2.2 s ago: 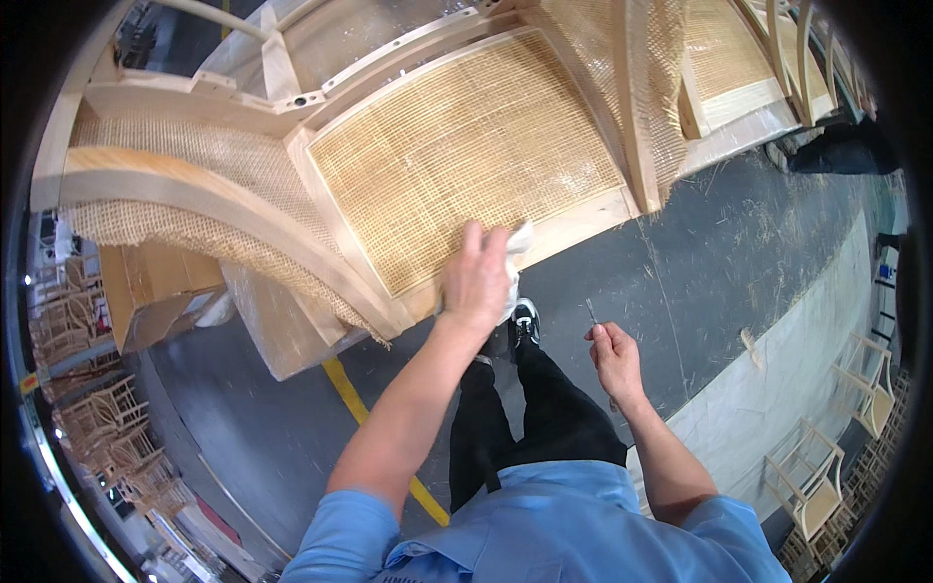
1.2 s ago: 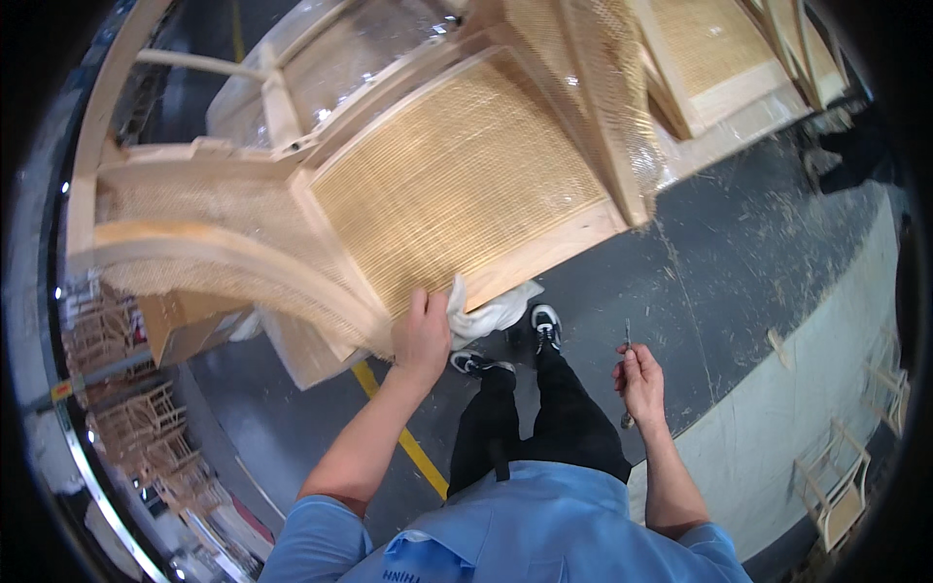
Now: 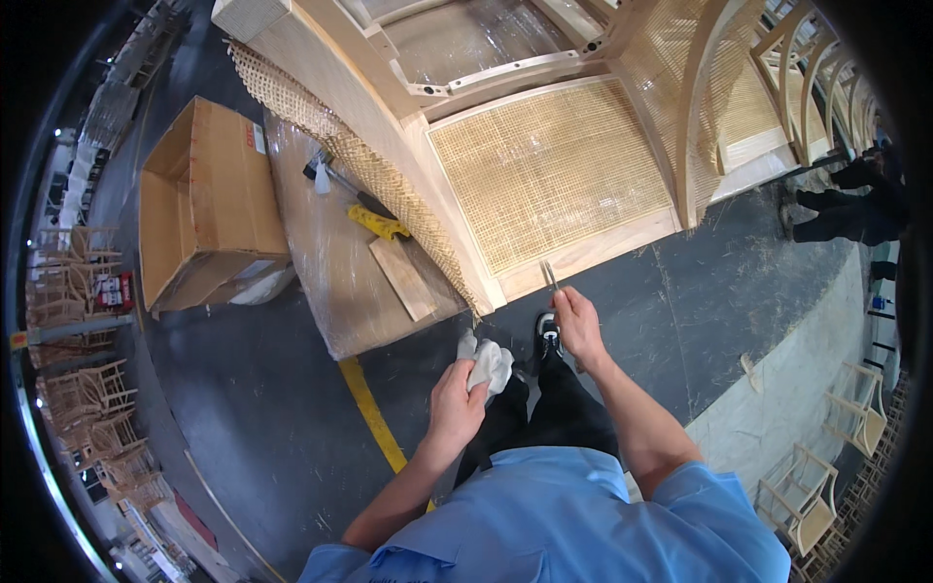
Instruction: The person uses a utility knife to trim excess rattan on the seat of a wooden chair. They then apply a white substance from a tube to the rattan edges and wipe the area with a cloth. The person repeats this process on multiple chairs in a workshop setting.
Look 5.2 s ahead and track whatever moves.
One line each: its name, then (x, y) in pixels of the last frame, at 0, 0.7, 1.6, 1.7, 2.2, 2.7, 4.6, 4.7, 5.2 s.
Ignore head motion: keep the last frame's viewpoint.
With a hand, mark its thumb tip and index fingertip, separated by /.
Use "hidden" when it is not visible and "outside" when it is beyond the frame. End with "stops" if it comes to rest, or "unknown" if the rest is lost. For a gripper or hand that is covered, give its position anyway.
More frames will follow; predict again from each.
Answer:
white cloth rag: (487, 364) (512, 292) (547, 272) (548, 272) (538, 274) (528, 277) (572, 281) (579, 251) (614, 265)
slim metal trimming tool: (554, 287) (656, 324) (665, 322) (665, 322) (651, 320) (576, 268) (675, 309) (680, 317) (687, 320)
left hand: (486, 377)/(478, 364) (565, 255)/(569, 249) (542, 276)/(548, 258) (542, 277)/(549, 261) (537, 286)/(536, 267) (532, 290)/(530, 270) (557, 279)/(559, 261) (585, 267)/(587, 249) (593, 257)/(596, 242)
right hand: (558, 290)/(554, 307) (655, 328)/(649, 343) (666, 325)/(661, 337) (667, 324)/(662, 337) (653, 324)/(649, 334) (586, 272)/(587, 279) (676, 313)/(669, 326) (682, 321)/(675, 334) (689, 322)/(682, 334)

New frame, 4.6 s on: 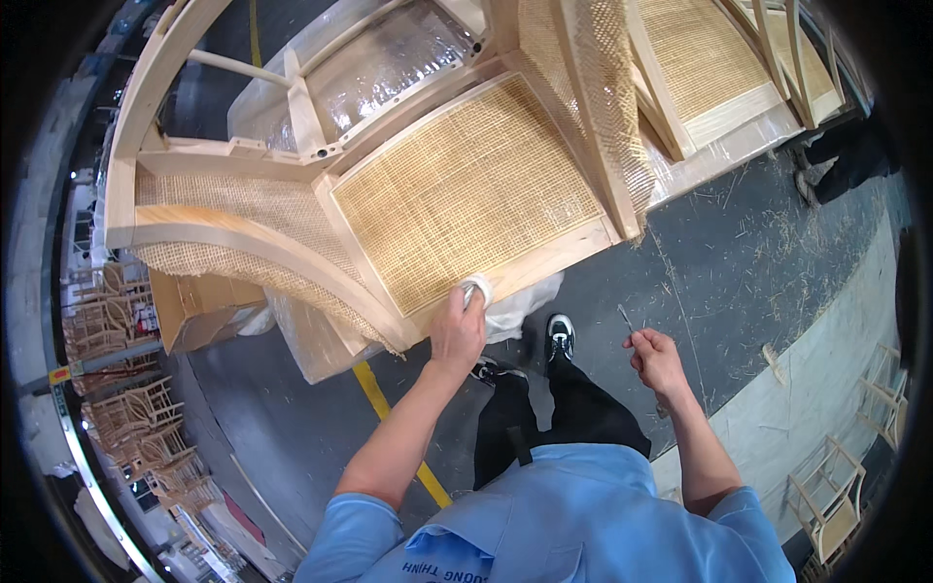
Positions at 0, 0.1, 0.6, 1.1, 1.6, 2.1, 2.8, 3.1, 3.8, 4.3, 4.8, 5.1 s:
white cloth rag: (501, 308) (507, 275) (548, 286) (552, 283) (406, 411) (437, 390) (375, 396) (376, 385) (367, 391) (358, 391) stops
slim metal trimming tool: (631, 328) (641, 335) (649, 339) (652, 345) (530, 307) (394, 398) (337, 398) (341, 391) (336, 397) (326, 401) (328, 410) (329, 399)
left hand: (485, 307)/(486, 289) (515, 291)/(517, 272) (521, 281)/(525, 264) (521, 286)/(527, 265) (487, 390)/(463, 362) (415, 418)/(420, 416) (358, 414)/(371, 414) (356, 397)/(367, 398) (349, 404)/(358, 406) (338, 406)/(349, 406) stops
right hand: (632, 332)/(623, 348) (642, 340)/(633, 354) (651, 342)/(642, 354) (653, 346)/(645, 360) (523, 323)/(514, 317) (426, 348)/(426, 333) (388, 188)/(383, 160) (395, 191)/(392, 163) (421, 129)/(436, 119) (404, 156)/(419, 138) (484, 211)/(501, 218) (486, 320)/(504, 297)

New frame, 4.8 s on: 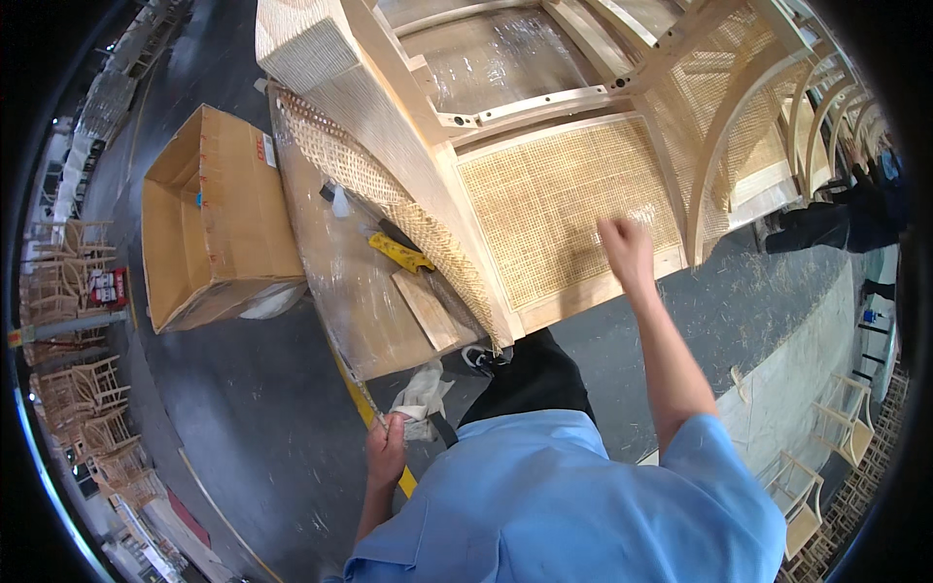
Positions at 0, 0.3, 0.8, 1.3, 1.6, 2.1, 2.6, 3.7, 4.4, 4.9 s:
white cloth rag: (421, 396) (426, 397) (428, 394) (420, 392) (428, 387) (427, 400) (433, 397) (468, 389) (568, 346) (612, 268)
slim metal trimming tool: (378, 412) (386, 400) (380, 398) (377, 398) (381, 395) (380, 402) (380, 397) (430, 389) (718, 394) (716, 417)
left hand: (396, 418)/(406, 419) (406, 412)/(415, 411) (403, 414)/(412, 414) (398, 407)/(406, 407) (400, 405)/(409, 405) (402, 412)/(410, 412) (404, 413)/(412, 413) (453, 402)/(459, 396) (556, 322)/(564, 303) (646, 279)/(659, 258)
right hand: (597, 223)/(603, 232) (569, 322)/(583, 303) (550, 292)/(570, 290) (555, 289)/(563, 289) (564, 281)/(564, 284) (592, 271)/(589, 279) (539, 290)/(557, 287) (522, 343)/(529, 331) (722, 380)/(714, 386) (718, 410)/(709, 416)

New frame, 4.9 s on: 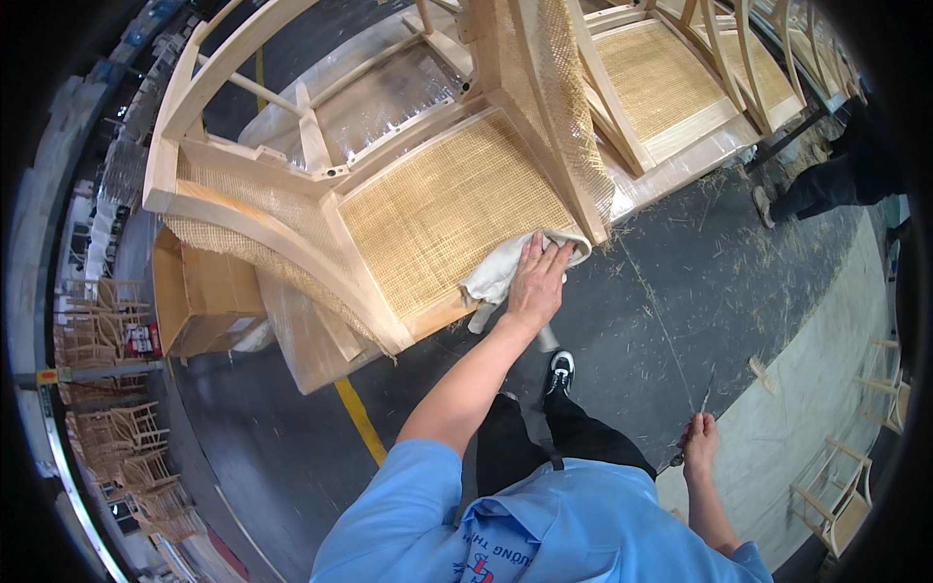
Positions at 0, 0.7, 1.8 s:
white cloth rag: (509, 267) (502, 274) (460, 313)
left hand: (553, 271)/(564, 246) (538, 285)/(554, 258) (450, 327)/(450, 297)

